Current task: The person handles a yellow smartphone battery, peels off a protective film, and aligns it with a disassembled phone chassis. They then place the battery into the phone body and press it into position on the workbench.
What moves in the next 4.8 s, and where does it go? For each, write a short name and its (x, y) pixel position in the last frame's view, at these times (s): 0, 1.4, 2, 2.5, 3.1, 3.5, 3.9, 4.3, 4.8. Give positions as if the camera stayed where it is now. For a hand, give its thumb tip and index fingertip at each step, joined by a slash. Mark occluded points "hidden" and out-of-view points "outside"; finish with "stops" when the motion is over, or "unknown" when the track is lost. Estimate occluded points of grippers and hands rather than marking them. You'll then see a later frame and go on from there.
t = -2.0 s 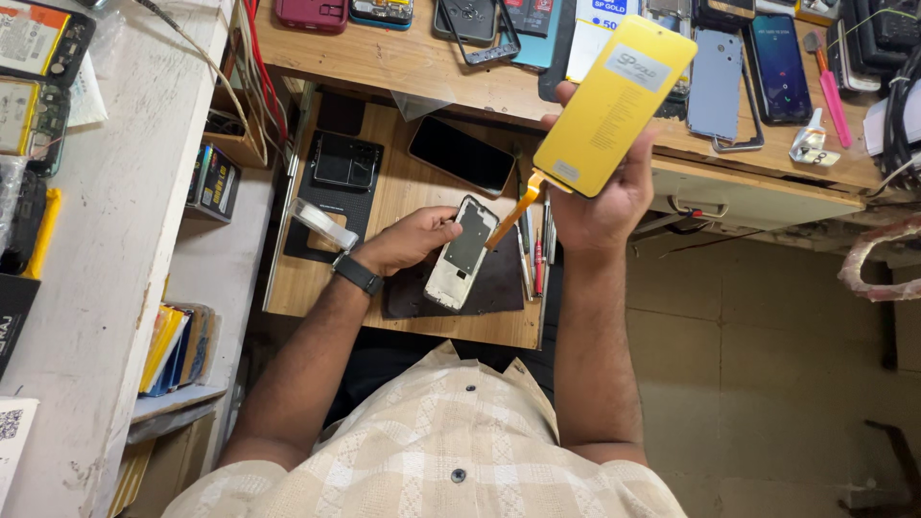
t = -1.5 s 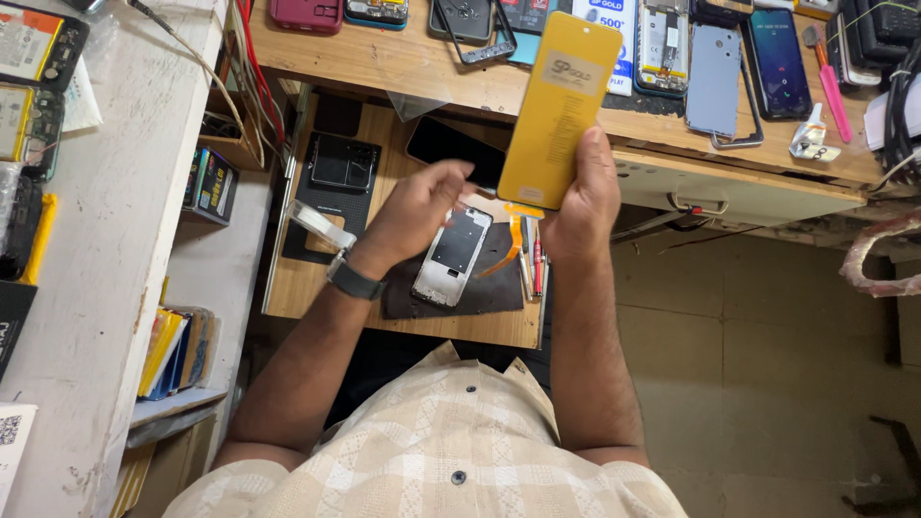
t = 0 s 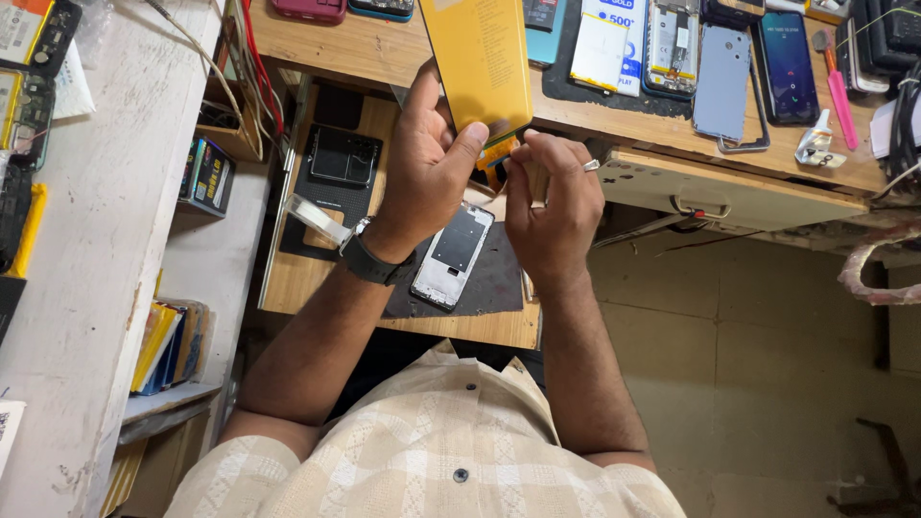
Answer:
yellow-backed phone display panel with ribbon cable: (475, 46) (451, 52) (471, 57) (523, 107) (522, 173) (521, 175) (531, 158) (530, 157) (530, 169)
left hand: (480, 125)/(471, 54) (459, 119)/(441, 51) (471, 123)/(466, 62) (491, 157)/(519, 123) (480, 180)/(518, 166) (485, 177)/(521, 159) (460, 173)/(500, 128) (471, 185)/(501, 135) (478, 193)/(512, 144)
right hand: (514, 156)/(530, 137) (606, 213)/(598, 179) (522, 195)/(539, 145) (508, 173)/(520, 159) (508, 186)/(527, 171) (514, 178)/(534, 168) (536, 150)/(553, 146) (539, 149)/(559, 151) (528, 193)/(531, 164)

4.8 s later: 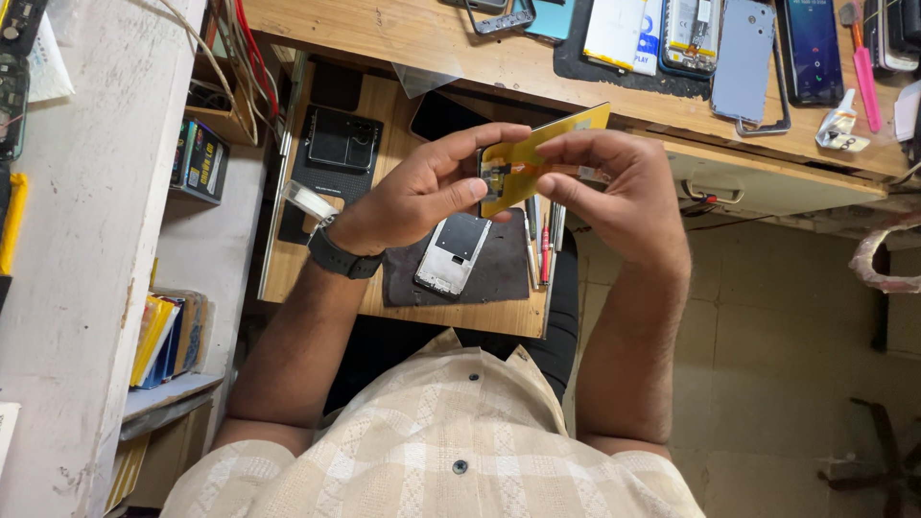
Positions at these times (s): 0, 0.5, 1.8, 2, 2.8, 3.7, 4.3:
yellow-backed phone display panel with ribbon cable: (541, 158) (525, 179) (508, 83) (515, 89) (514, 95) (511, 99) (511, 104)
left hand: (486, 184)/(523, 131) (494, 197)/(531, 154) (471, 95)/(536, 27) (472, 87)/(544, 33) (459, 96)/(538, 37) (452, 111)/(538, 42) (454, 113)/(540, 48)
right hand: (538, 184)/(541, 152) (505, 212)/(517, 193) (556, 62)/(541, 63) (566, 51)/(544, 68) (555, 57)/(540, 64) (554, 66)/(545, 76) (552, 75)/(541, 86)

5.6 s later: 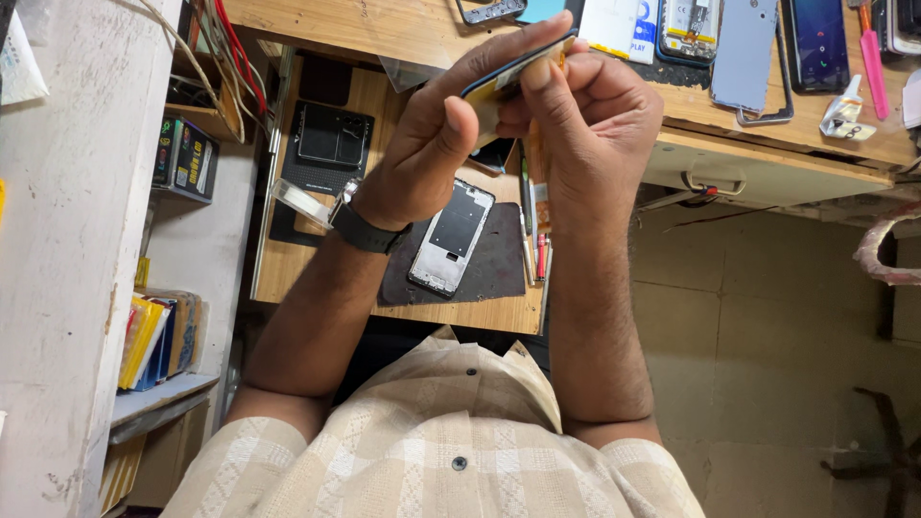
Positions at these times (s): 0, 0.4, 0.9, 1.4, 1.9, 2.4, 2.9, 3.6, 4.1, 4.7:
yellow-backed phone display panel with ribbon cable: (507, 91) (525, 98) (516, 128) (500, 144) (491, 114) (519, 94) (550, 173) (517, 225) (529, 233) (607, 94)
silver and black phone chassis: (452, 236) (452, 236) (452, 236) (452, 236) (452, 236) (452, 236) (452, 236) (456, 249) (454, 247) (474, 84)
left hand: (448, 117)/(536, 42) (469, 134)/(551, 64) (527, 85)/(533, 65) (500, 110)/(502, 84) (511, 189)/(530, 182) (535, 221)/(543, 209) (435, 182)/(423, 154) (401, 206)/(420, 201) (422, 215)/(443, 197) (408, 67)/(488, 44)
right hand: (545, 67)/(541, 99) (554, 89)/(554, 92) (551, 95)/(550, 91) (528, 98)/(523, 94) (577, 191)/(534, 101) (524, 150)/(533, 108) (575, 198)/(547, 164) (535, 245)/(514, 214) (547, 261)/(525, 213) (594, 155)/(616, 87)

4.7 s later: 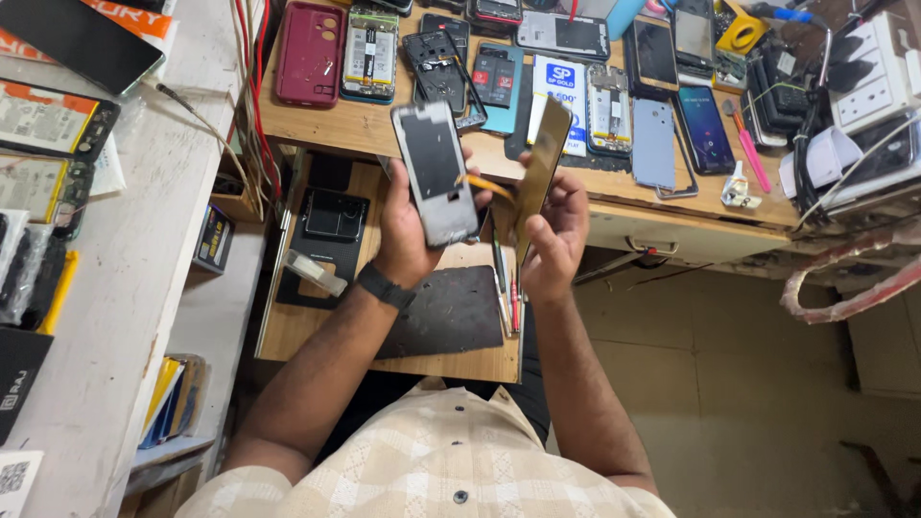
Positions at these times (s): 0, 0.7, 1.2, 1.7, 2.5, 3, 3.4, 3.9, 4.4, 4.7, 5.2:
yellow-backed phone display panel with ribbon cable: (541, 173) (527, 114) (504, 109) (499, 123) (473, 140) stops
silver and black phone chassis: (435, 173) (445, 88) (460, 105) (473, 114) (460, 129) (454, 127) stops
left hand: (388, 159)/(451, 140) (411, 96)/(455, 64) (467, 123)/(440, 43) (484, 127)/(463, 41) (472, 149)/(450, 62) (466, 151)/(443, 65) (466, 154)/(443, 68) (467, 158)/(443, 70) (468, 164)/(446, 73) (468, 167)/(446, 72) (462, 181)/(446, 81)
right hand: (535, 218)/(548, 167) (505, 168)/(538, 120) (494, 162)/(509, 108) (498, 164)/(505, 114) (469, 179)/(481, 124) (461, 184)/(476, 129) (459, 189)/(476, 133) (459, 194)/(475, 135) (459, 197)/(474, 136) (458, 198)/(474, 136) (454, 205)/(480, 135)

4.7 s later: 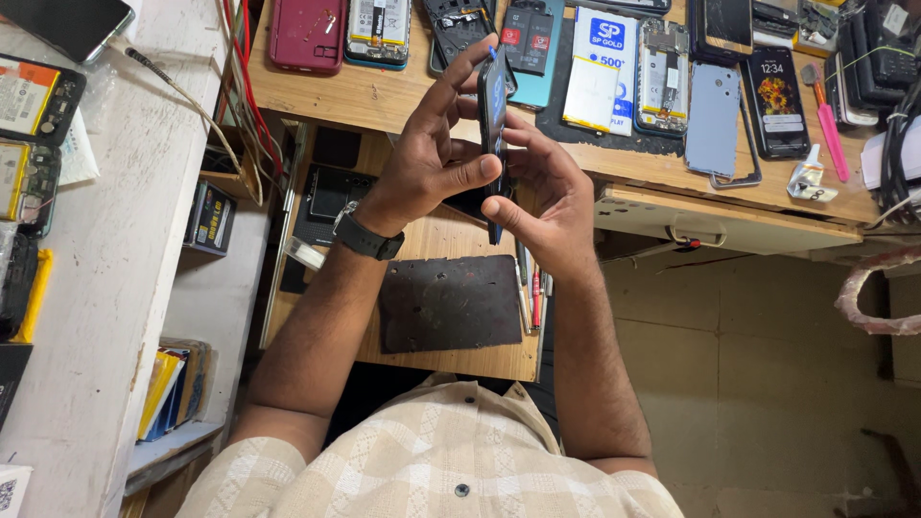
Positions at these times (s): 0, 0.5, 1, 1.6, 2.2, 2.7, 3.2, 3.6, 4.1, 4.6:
yellow-backed phone display panel with ribbon cable: (495, 141) (497, 140) (530, 139) (535, 198) (540, 203) (541, 208) (543, 206) (537, 205) (509, 188) (502, 200)
silver and black phone chassis: (488, 141) (487, 141) (527, 135) (535, 191) (540, 196) (541, 198) (543, 196) (536, 195) (509, 182) (504, 187)
left hand: (498, 171)/(478, 53) (491, 187)/(477, 65) (511, 169)/(514, 107) (514, 197)/(521, 165) (524, 207)/(528, 177) (529, 208)/(526, 180) (531, 208)/(529, 172) (521, 200)/(521, 174) (499, 188)/(487, 151) (405, 196)/(377, 157)
right hand: (484, 205)/(505, 130) (479, 213)/(513, 132) (486, 186)/(547, 155) (582, 206)/(586, 180) (594, 209)/(589, 187) (601, 205)/(590, 192) (604, 203)/(591, 190) (593, 192)/(589, 186) (571, 181)/(638, 131) (625, 243)/(648, 208)

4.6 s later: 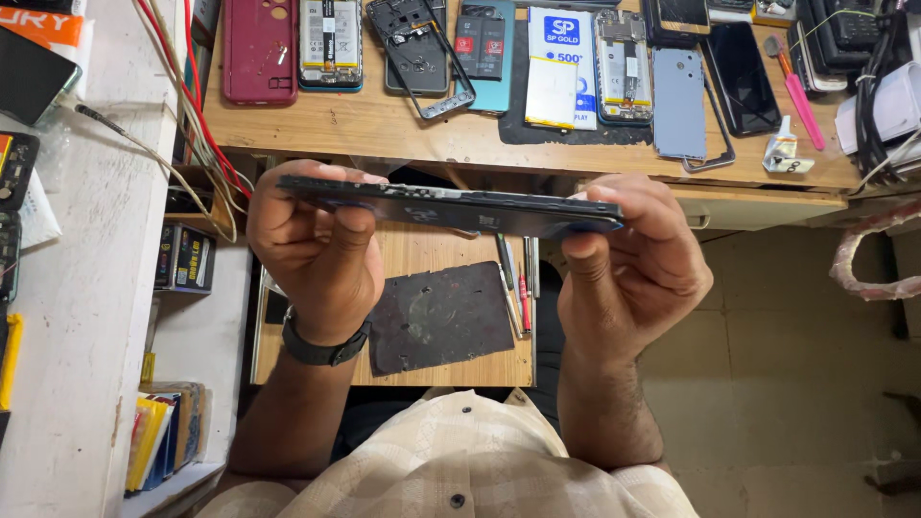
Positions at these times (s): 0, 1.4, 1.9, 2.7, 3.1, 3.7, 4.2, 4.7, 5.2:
yellow-backed phone display panel with ribbon cable: (452, 211) (483, 241) (461, 247) (465, 263) (463, 264) (463, 255) (464, 247) (451, 230) (452, 230)
silver and black phone chassis: (452, 199) (482, 227) (459, 232) (467, 255) (464, 251) (464, 242) (463, 243) (449, 214) (450, 216)
left hand: (356, 219)/(326, 184) (461, 238)/(438, 199) (444, 253)/(407, 216) (461, 273)/(406, 250) (457, 276)/(398, 248) (449, 268)/(394, 250) (453, 263)/(400, 249) (439, 216)/(427, 192) (441, 218)/(423, 197)
right hand: (575, 240)/(596, 202) (489, 258)/(529, 196) (486, 251)/(506, 219) (508, 233)/(538, 236) (514, 243)/(533, 252) (513, 226)/(528, 243) (505, 239)/(524, 190) (492, 211)/(498, 199) (486, 212)/(496, 201)

